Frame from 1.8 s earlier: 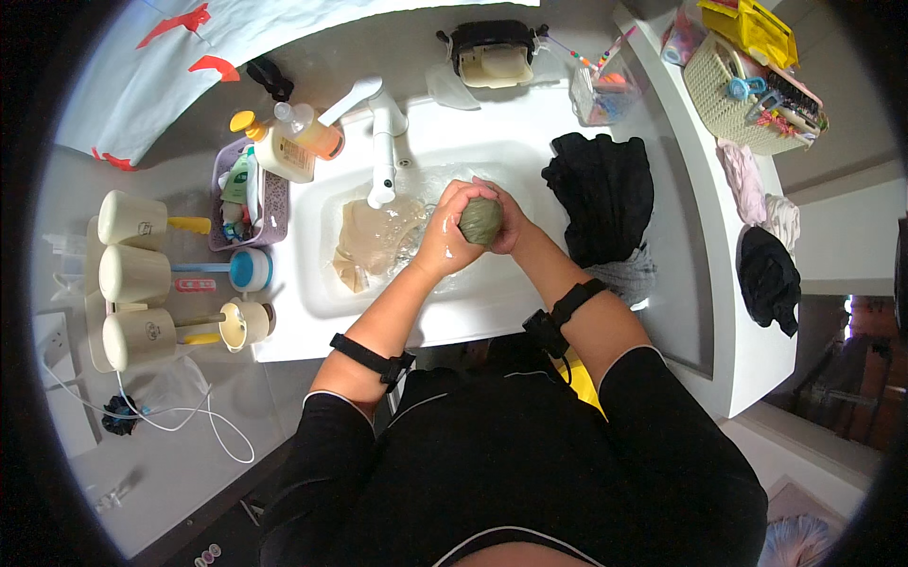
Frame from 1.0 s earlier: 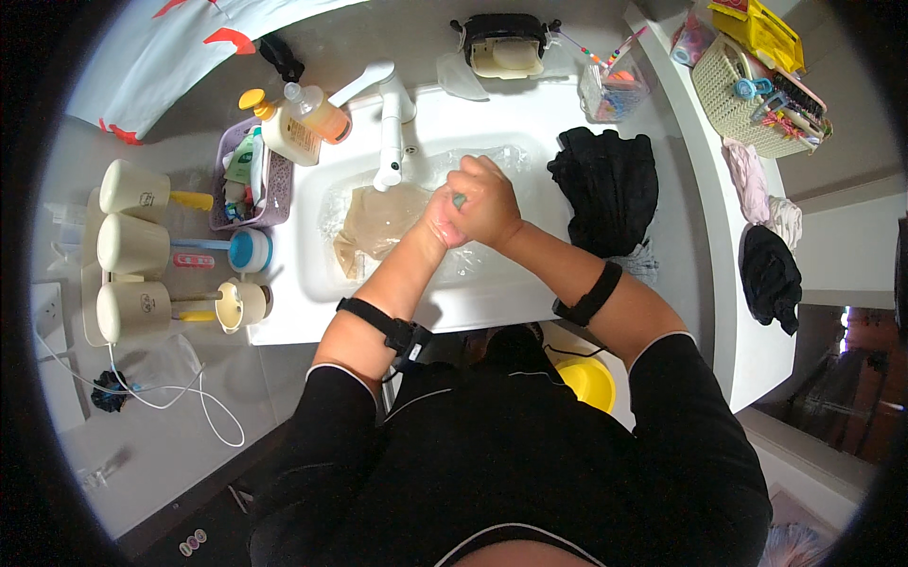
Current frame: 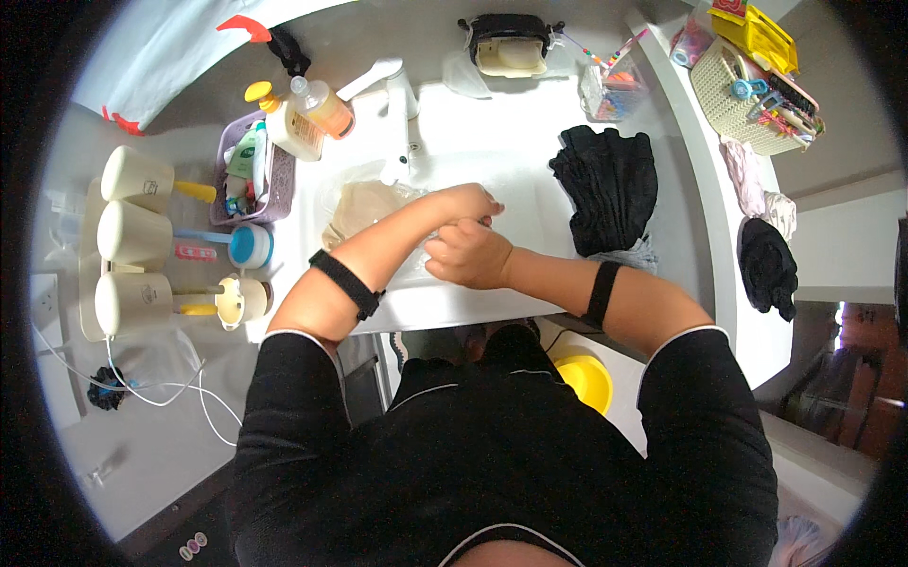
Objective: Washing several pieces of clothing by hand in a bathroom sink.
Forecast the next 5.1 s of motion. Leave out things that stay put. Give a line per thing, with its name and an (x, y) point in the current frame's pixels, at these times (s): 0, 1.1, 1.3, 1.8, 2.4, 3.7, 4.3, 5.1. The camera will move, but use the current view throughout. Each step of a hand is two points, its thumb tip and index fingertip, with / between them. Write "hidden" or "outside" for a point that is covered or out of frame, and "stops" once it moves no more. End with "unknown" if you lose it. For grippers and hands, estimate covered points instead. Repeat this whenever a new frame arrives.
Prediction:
beige garment: (363, 207) (363, 207) (363, 207) (374, 222) (404, 227) (432, 230) (427, 220) (448, 224)
left hand: (504, 209)/(485, 226) (593, 190)/(584, 182) (571, 187)/(565, 181) (439, 233)/(425, 204) (416, 253)/(411, 243) (437, 237)/(413, 222) (422, 208)/(440, 215) (439, 218)/(416, 206)
right hand: (451, 267)/(456, 264) (751, 196)/(797, 192) (748, 175)/(788, 174) (484, 213)/(492, 182) (427, 230)/(445, 193) (457, 230)/(460, 193) (426, 234)/(428, 218) (456, 218)/(461, 188)

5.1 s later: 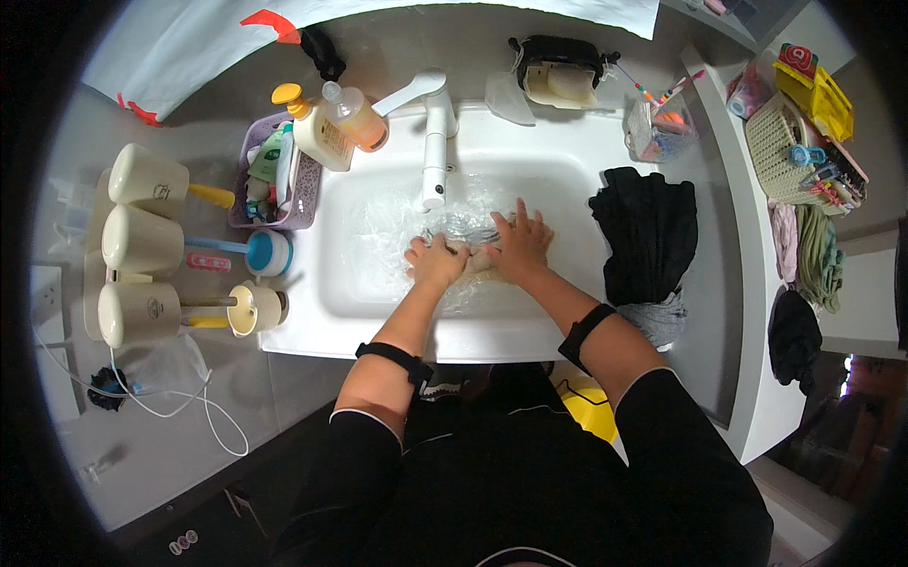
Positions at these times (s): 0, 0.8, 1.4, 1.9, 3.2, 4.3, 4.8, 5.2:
beige garment: (477, 264) (478, 226) (476, 249) (471, 254) (473, 243) (494, 248) (482, 243) (478, 239)
left hand: (464, 244)/(441, 228) (438, 206)/(461, 209) (465, 238)/(455, 218) (463, 222)/(471, 230) (467, 249)/(449, 219) (479, 230)/(465, 226) (472, 222)/(473, 221) (459, 201)/(498, 206)
right hand: (482, 247)/(490, 216) (423, 254)/(439, 240) (490, 235)/(499, 198) (475, 237)/(470, 222) (494, 250)/(497, 216) (494, 234)/(498, 206) (480, 240)/(486, 223) (464, 254)/(468, 239)

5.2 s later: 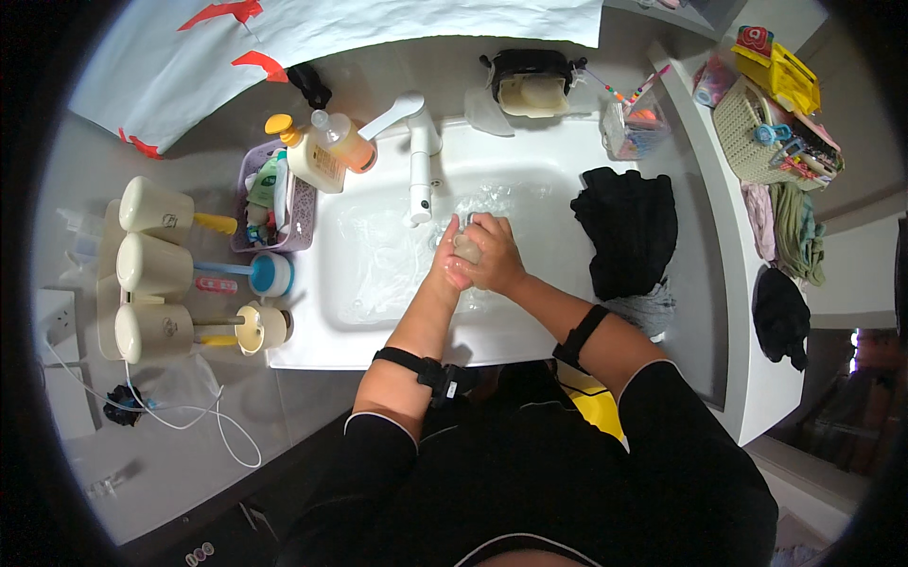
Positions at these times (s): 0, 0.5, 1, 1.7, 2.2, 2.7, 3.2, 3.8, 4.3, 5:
beige garment: (467, 247) (472, 226) (499, 231) (486, 223) (502, 227) (486, 232) (627, 184) (806, 246) (820, 274) (820, 274)
left hand: (451, 213)/(488, 215) (460, 204)/(478, 201) (441, 172)/(481, 184) (469, 169)/(517, 186) (492, 187)/(492, 199) (456, 196)/(482, 205) (567, 186)/(557, 177) (761, 275)/(772, 181) (755, 243)/(765, 165) (605, 252)/(599, 226)
right hand: (458, 263)/(460, 248) (463, 215)/(471, 210) (471, 227)/(478, 202) (464, 230)/(487, 215) (508, 195)/(506, 204) (482, 198)/(487, 206) (632, 142)/(643, 129) (778, 264)/(827, 209) (827, 272)/(864, 245) (705, 231)/(717, 206)

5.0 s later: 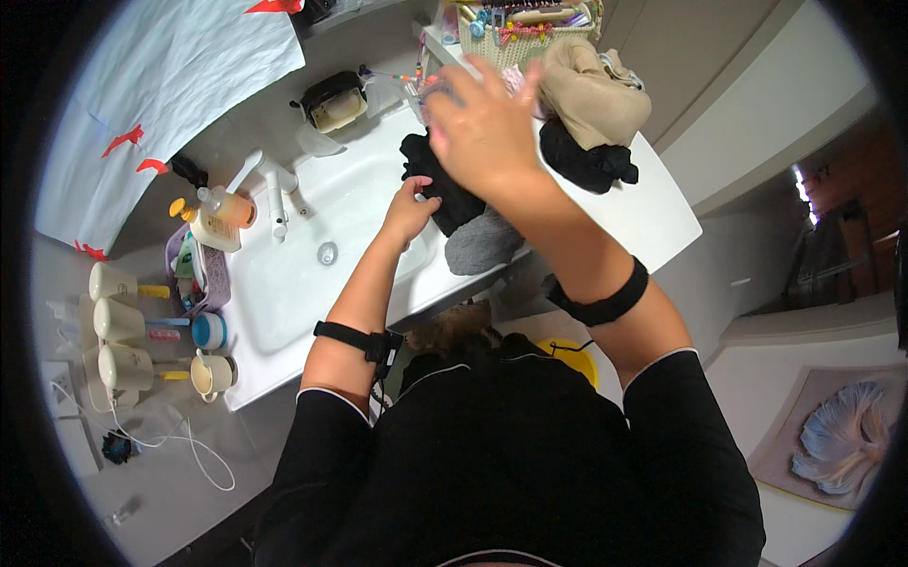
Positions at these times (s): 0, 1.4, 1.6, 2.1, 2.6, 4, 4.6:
grey garment: (482, 244) (310, 253) (314, 271) (308, 257) (324, 276) (300, 239) (318, 263)
left hand: (437, 198)/(428, 182) (287, 271)/(292, 274) (284, 285)/(271, 289) (256, 279)/(262, 274) (307, 306)/(308, 291) (252, 269)/(237, 250) (301, 316)/(286, 314)
right hand: (445, 123)/(442, 101) (352, 203)/(367, 200) (363, 204)/(372, 196) (373, 200)/(374, 195) (352, 248)/(337, 241) (360, 183)/(342, 162) (406, 235)/(398, 224)

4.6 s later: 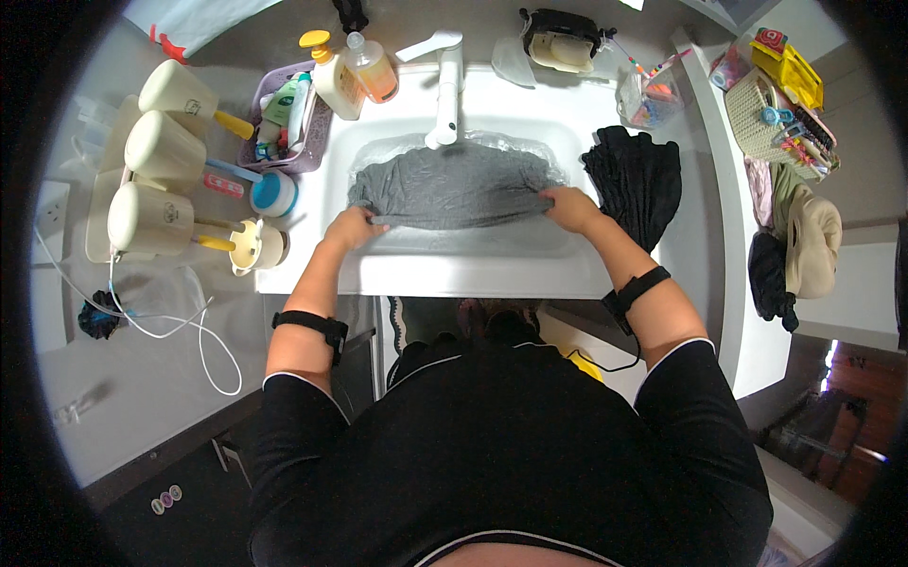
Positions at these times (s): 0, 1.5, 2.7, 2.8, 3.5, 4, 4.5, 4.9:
grey garment: (451, 190) (464, 200) (432, 200) (421, 197) (436, 188) (425, 197) (416, 177) (443, 178)
left hand: (388, 228)/(368, 214) (437, 223)/(437, 204) (460, 176)/(441, 179) (444, 166)/(438, 179) (436, 165)/(441, 170) (441, 197)/(433, 185) (444, 173)/(458, 169) (444, 164)/(437, 169)
right hand: (548, 210)/(541, 192) (496, 217)/(495, 172) (496, 218)/(496, 182) (471, 200)/(471, 182) (486, 181)/(498, 166) (489, 207)/(494, 178) (436, 182)/(443, 170) (495, 179)/(501, 163)

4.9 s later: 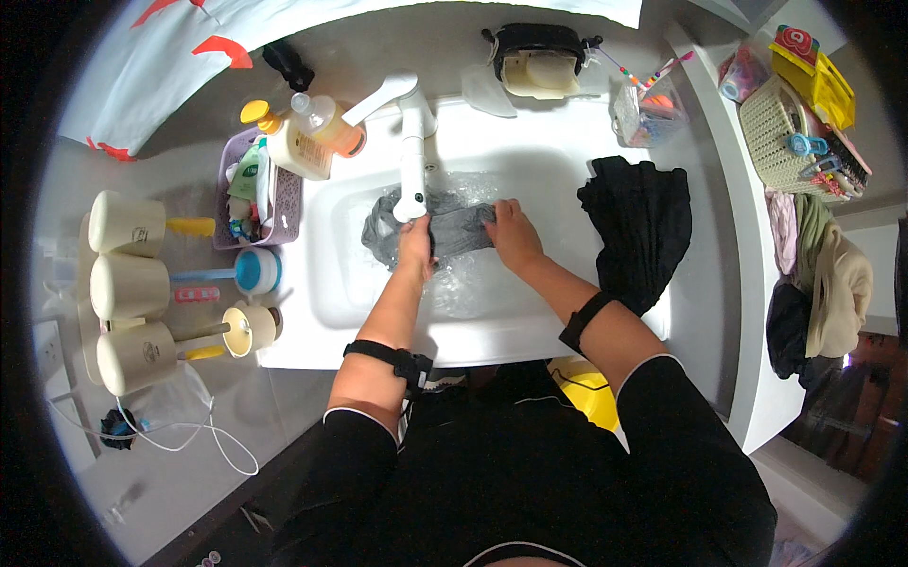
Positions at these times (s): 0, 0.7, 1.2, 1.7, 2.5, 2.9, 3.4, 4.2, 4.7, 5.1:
grey garment: (433, 227) (426, 233) (422, 238) (443, 233) (452, 236) (459, 245) (437, 246) (451, 253) (441, 258) (449, 242)
left hand: (432, 211)/(427, 214) (442, 213)/(475, 228) (459, 216)/(477, 221) (427, 244)/(406, 225) (447, 205)/(471, 205) (432, 242)/(425, 239) (410, 251)/(400, 249) (426, 221)/(439, 229) (433, 268)/(430, 230) (375, 249)/(388, 227)
right hand: (488, 222)/(494, 203) (450, 231)/(451, 225) (467, 225)/(475, 209) (472, 263)/(462, 235) (426, 249)/(444, 246) (486, 232)/(505, 200) (457, 251)/(446, 232) (443, 215)/(459, 212) (478, 269)/(486, 248) (521, 203)/(514, 200)

